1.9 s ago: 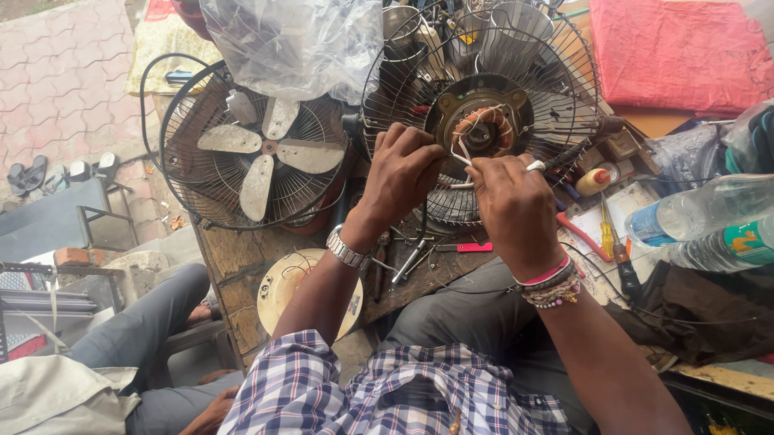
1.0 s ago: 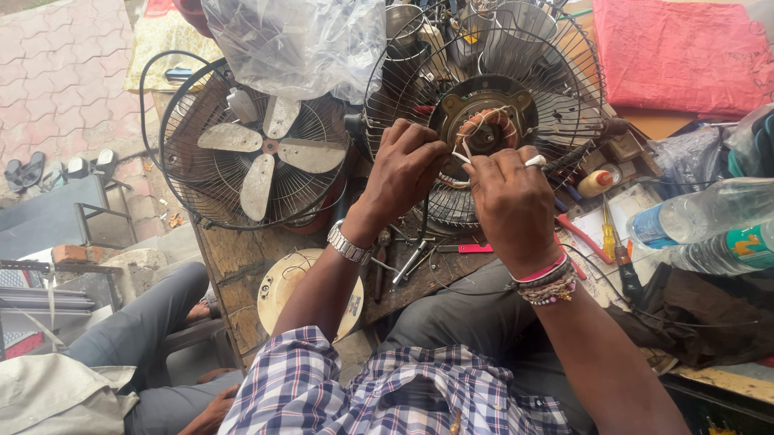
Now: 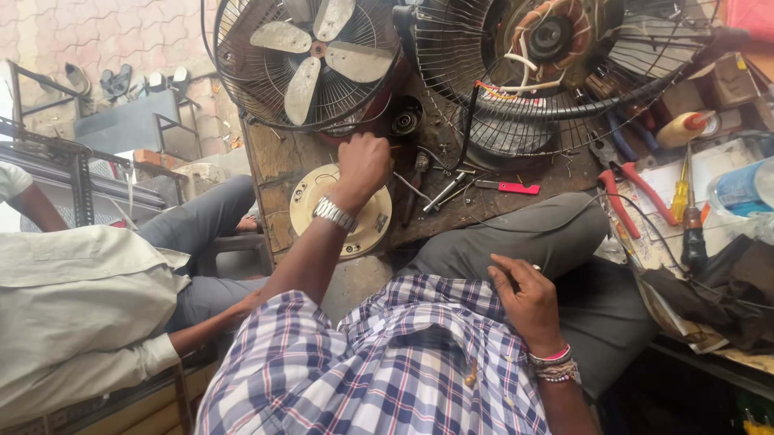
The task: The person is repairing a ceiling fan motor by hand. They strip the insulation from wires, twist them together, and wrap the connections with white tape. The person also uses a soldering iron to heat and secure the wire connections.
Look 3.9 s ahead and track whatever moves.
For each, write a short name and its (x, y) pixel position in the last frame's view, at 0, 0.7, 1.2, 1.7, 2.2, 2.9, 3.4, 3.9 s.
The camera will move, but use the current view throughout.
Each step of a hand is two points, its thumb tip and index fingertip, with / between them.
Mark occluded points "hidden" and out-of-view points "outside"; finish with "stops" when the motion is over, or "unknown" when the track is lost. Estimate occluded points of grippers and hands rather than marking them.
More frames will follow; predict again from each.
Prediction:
black table fan with exposed motor: (548, 36) (548, 36) (548, 36) (548, 36) (548, 36) (548, 36) (539, 36) (536, 50)
left hand: (389, 153)/(383, 151) (428, 175)/(413, 182) (452, 243)/(450, 240) (491, 282)/(479, 275) (517, 302)/(513, 291) (501, 232)/(523, 217) outside outside
right hand: (485, 263)/(489, 247) (491, 257)/(494, 247) (627, 324)/(627, 330) (636, 399)/(638, 412) (611, 420)/(612, 432) (585, 409)/(591, 420) (526, 182)/(618, 130) (494, 114)/(600, 48)

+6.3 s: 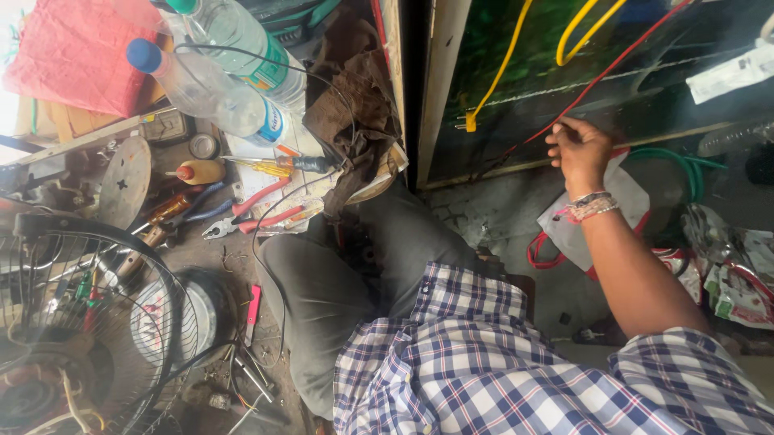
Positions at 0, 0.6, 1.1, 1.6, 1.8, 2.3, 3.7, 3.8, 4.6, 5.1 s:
test probe with black handle and taped lead: hidden hidden (455, 187) (434, 204) (427, 197) (250, 294) (317, 395) (296, 391) (307, 406) (300, 408)
test probe with yellowish taped lead: hidden hidden hidden hidden (419, 174) (242, 281) (286, 369) (289, 374) (231, 402) (243, 403)
long red wire: (593, 85) (538, 110) (559, 127) stops
left hand: (151, 389)/(125, 380) (432, 228)/(424, 191) (447, 198)/(445, 179) (491, 255)/(478, 228) (417, 273)/(455, 253) (264, 293)/(276, 265) (297, 395)/(297, 372) (305, 384)/(305, 362) (305, 399)/(326, 382) (298, 400)/(320, 385)
right hand: (550, 118)/(556, 113) (461, 167)/(459, 160) (517, 161)/(536, 142) (385, 263)/(383, 240) (404, 266)/(399, 251) (474, 237)/(457, 242) (418, 251)/(401, 225) (348, 344)/(320, 331) (212, 419)/(199, 418) (230, 414)/(218, 415)

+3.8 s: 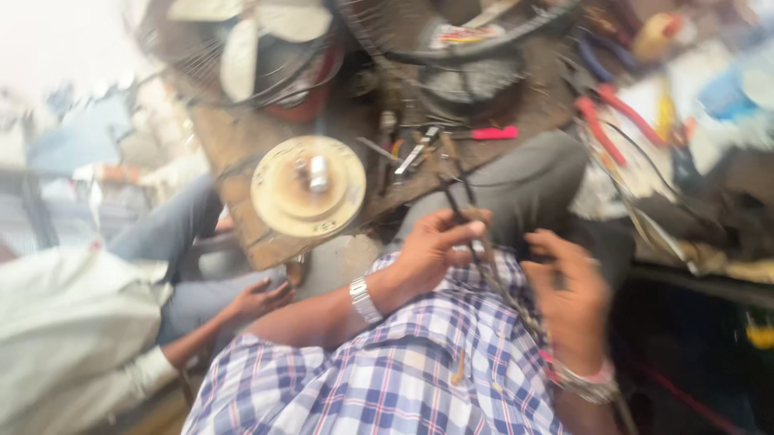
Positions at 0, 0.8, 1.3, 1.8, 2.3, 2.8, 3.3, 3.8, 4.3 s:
test probe with black handle and taped lead: (457, 215) (420, 218) stops
test probe with yellowish taped lead: (473, 205) (462, 164) (458, 175) (458, 173) (462, 174) (462, 174) (462, 175) (465, 172) (476, 174)
left hand: (474, 225)/(482, 216) (430, 216)/(445, 232) (429, 211)/(444, 228) (424, 205)/(441, 222) (429, 212)/(444, 229) (428, 211)/(443, 229) unknown
right hand: (530, 263)/(543, 236) (440, 148)/(441, 137) (442, 163)/(444, 153) (442, 165)/(445, 154) (451, 169)/(452, 160) (450, 169)/(453, 160) (451, 171)/(454, 162) (453, 168)/(456, 161) (458, 164)/(463, 155)

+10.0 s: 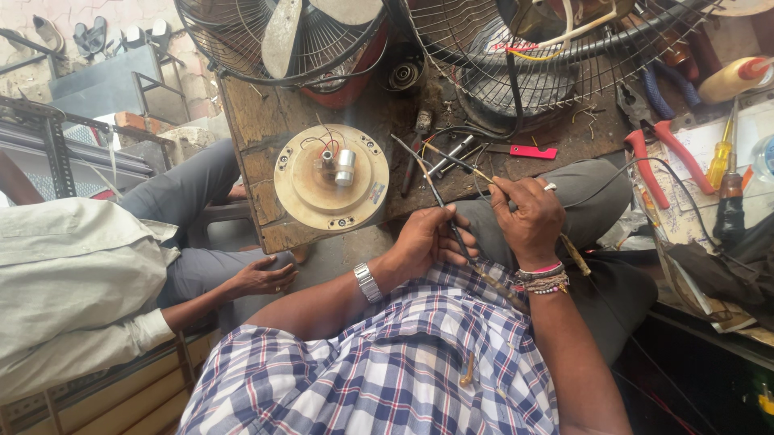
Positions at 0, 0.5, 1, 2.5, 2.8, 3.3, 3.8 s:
left hand: (448, 207)/(464, 223) (449, 203)/(463, 220) (449, 200)/(464, 217) (450, 193)/(464, 209) stops

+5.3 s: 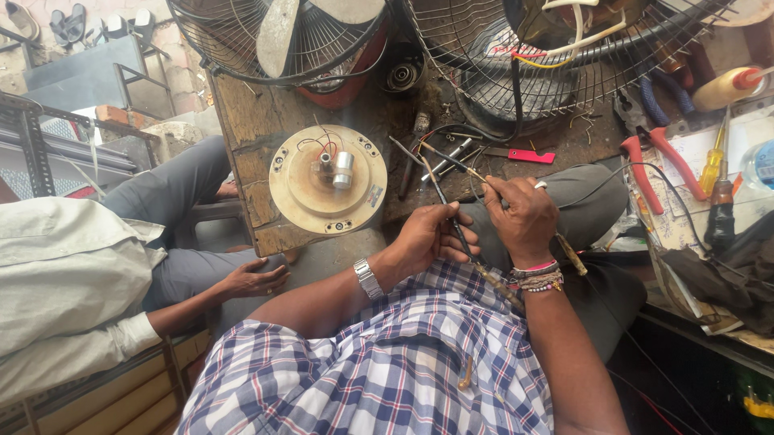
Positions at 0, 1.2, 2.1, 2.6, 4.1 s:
test probe with yellowish taped lead: (493, 188) (509, 198) (500, 192) stops
right hand: (482, 181)/(487, 175) (491, 187)/(496, 188) (489, 183)/(492, 181) (486, 180)/(492, 172) (487, 183)/(493, 174)

